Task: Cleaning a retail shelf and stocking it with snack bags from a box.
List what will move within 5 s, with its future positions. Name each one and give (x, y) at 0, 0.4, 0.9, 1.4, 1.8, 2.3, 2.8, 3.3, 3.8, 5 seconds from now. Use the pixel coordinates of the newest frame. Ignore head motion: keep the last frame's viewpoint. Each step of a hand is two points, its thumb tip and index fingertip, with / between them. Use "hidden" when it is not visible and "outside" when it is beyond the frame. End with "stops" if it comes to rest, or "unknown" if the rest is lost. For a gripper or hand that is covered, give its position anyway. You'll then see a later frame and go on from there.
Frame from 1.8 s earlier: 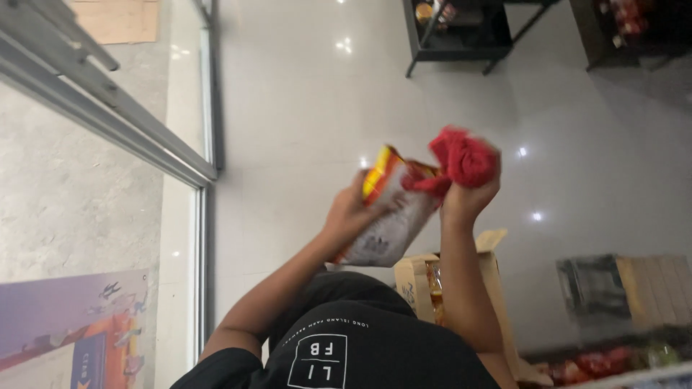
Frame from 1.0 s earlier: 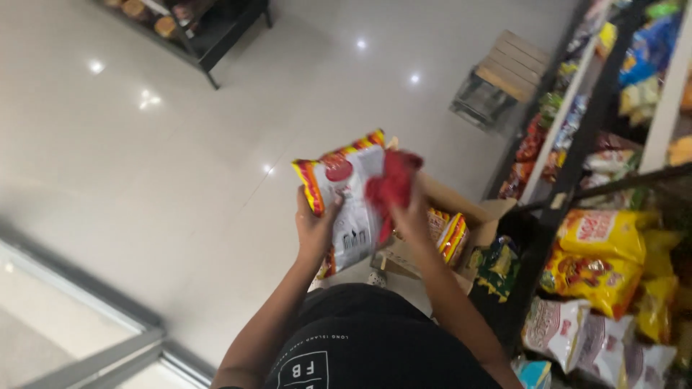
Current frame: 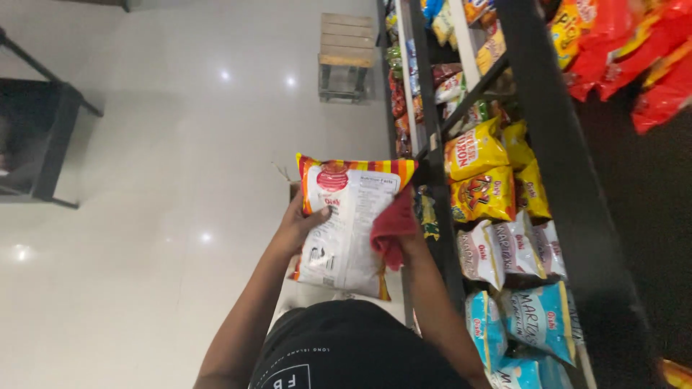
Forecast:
red cleaning cloth: (394, 227) (440, 213) (394, 211) (483, 287) (576, 373) outside (617, 346) (472, 236) (372, 242) (333, 224)
striped Oishi prawn crackers bag: (348, 225) (399, 223) (404, 196) (414, 242) (505, 263) outside outside outside stops
striped Oishi prawn crackers bag: (311, 233) (311, 233) (311, 233) (311, 233) (311, 233) (311, 233) (311, 233) (311, 233) (311, 233) (319, 195)
left hand: (329, 212)/(318, 185) (386, 177)/(378, 148) (400, 171)/(398, 157) (393, 194)/(413, 181) (497, 214)/(539, 165) outside outside (419, 203)/(426, 187) (282, 253)/(279, 248) (286, 218)/(280, 203)
right hand: (374, 214)/(382, 196) (432, 199)/(446, 196) (384, 215)/(396, 197) (479, 280)/(502, 272) (568, 349)/(615, 384) (647, 384)/outside (602, 327)/(657, 336) (464, 230)/(500, 232) (370, 234)/(381, 233) (333, 229)/(339, 215)

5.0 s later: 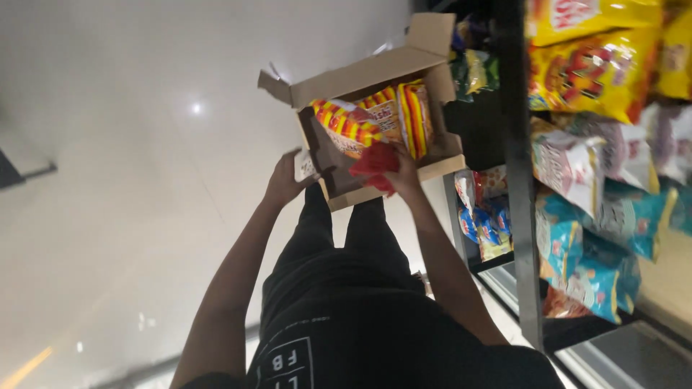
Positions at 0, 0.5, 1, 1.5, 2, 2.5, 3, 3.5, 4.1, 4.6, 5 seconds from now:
red cleaning cloth: (375, 164) (514, 177) (516, 222) (537, 261) (566, 279) (524, 288) (524, 274) (486, 242) (493, 184) (361, 256) (358, 298)
striped Oishi prawn crackers bag: (346, 128) (419, 176) (464, 225) (514, 251) (501, 293) (580, 273) (630, 267) (539, 213) (419, 244) (359, 260) (351, 207)
left hand: (317, 177)/(299, 152) (423, 155)/(398, 121) (480, 189)/(460, 157) (519, 211)/(508, 186) (511, 253)/(497, 243) (578, 227)/(548, 217) (632, 204)/(613, 203) (512, 163)/(504, 155) (373, 195)/(386, 182) (304, 248)/(321, 202) (297, 220)/(312, 208)
right hand: (378, 172)/(380, 147) (490, 181)/(544, 161) (513, 206)/(559, 184) (516, 259)/(562, 232) (576, 260)/(603, 249) (494, 284)/(573, 271) (477, 277)/(547, 255) (462, 254)/(507, 212) (494, 159)/(516, 117) (366, 262)/(371, 251) (350, 306)/(328, 280)

